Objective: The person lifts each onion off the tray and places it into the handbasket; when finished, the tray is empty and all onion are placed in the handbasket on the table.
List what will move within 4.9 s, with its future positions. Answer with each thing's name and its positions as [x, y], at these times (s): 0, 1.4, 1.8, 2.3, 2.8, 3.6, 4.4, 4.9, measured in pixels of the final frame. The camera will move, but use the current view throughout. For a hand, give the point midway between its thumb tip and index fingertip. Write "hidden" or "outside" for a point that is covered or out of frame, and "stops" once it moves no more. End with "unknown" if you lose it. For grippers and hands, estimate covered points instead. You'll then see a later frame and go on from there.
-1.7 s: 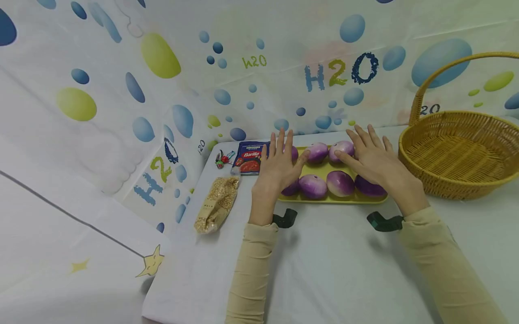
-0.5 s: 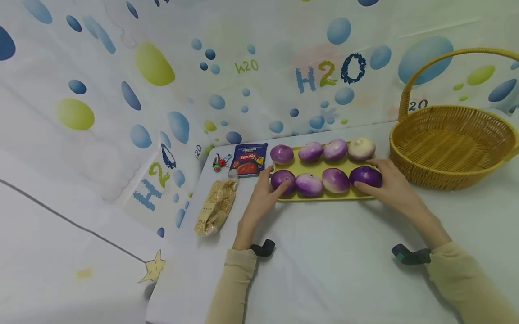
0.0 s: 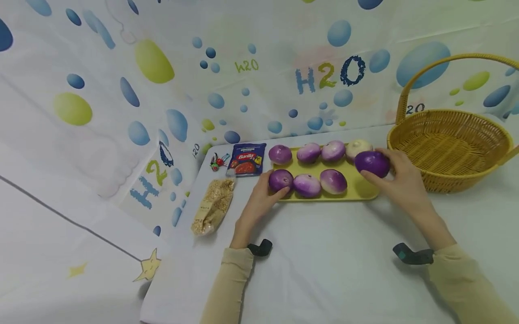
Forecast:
dark purple onion: [372, 163] [442, 163] stops
pinkish purple onion: [333, 182] [333, 182] [332, 181] [334, 178] [364, 142] [423, 135] [412, 150] [412, 150]
right hand: [366, 162] [372, 158] [323, 172] [324, 174] [360, 139] [418, 124] [331, 155] [294, 179]

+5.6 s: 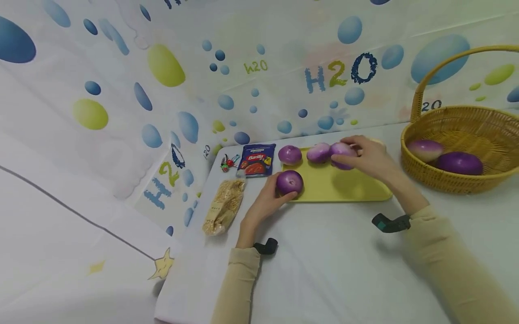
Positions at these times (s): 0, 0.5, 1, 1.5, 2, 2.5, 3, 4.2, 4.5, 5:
purple and white onion: [343, 156] [424, 125] [459, 134] [448, 130] stops
round purple onion: [289, 184] [289, 184] [289, 184] [289, 184] [288, 183] [293, 176] [381, 119] [470, 143] stops
right hand: [333, 150] [418, 114] [462, 113] [379, 125] [282, 177] [285, 172] [375, 114] [382, 115] [357, 135] [358, 142]

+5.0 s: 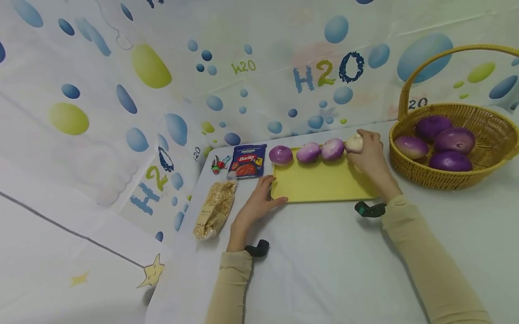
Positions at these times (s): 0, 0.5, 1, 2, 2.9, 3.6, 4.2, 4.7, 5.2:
white-topped onion: [356, 143] [377, 118] [468, 115] [488, 144] stops
pale purple onion: [332, 149] [332, 149] [332, 149] [332, 149] [340, 143] [413, 104] [459, 110] [468, 125] [468, 125]
right hand: [347, 141] [369, 114] [458, 106] [353, 123] [334, 141] [408, 101] [466, 105] [402, 105] [308, 145]

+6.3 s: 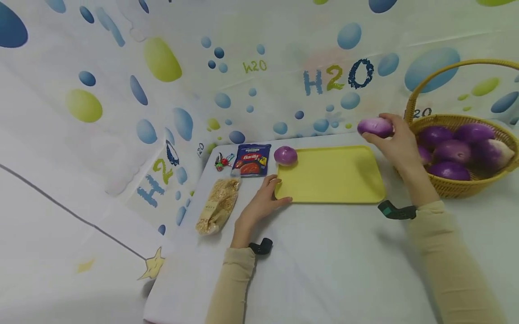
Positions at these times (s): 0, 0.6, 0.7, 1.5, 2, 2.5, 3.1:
oval purple and white onion: [375, 128] [462, 129] [465, 129] [432, 132] [417, 132] stops
right hand: [368, 123] [453, 123] [458, 123] [442, 118] [357, 129] [296, 152] [279, 154]

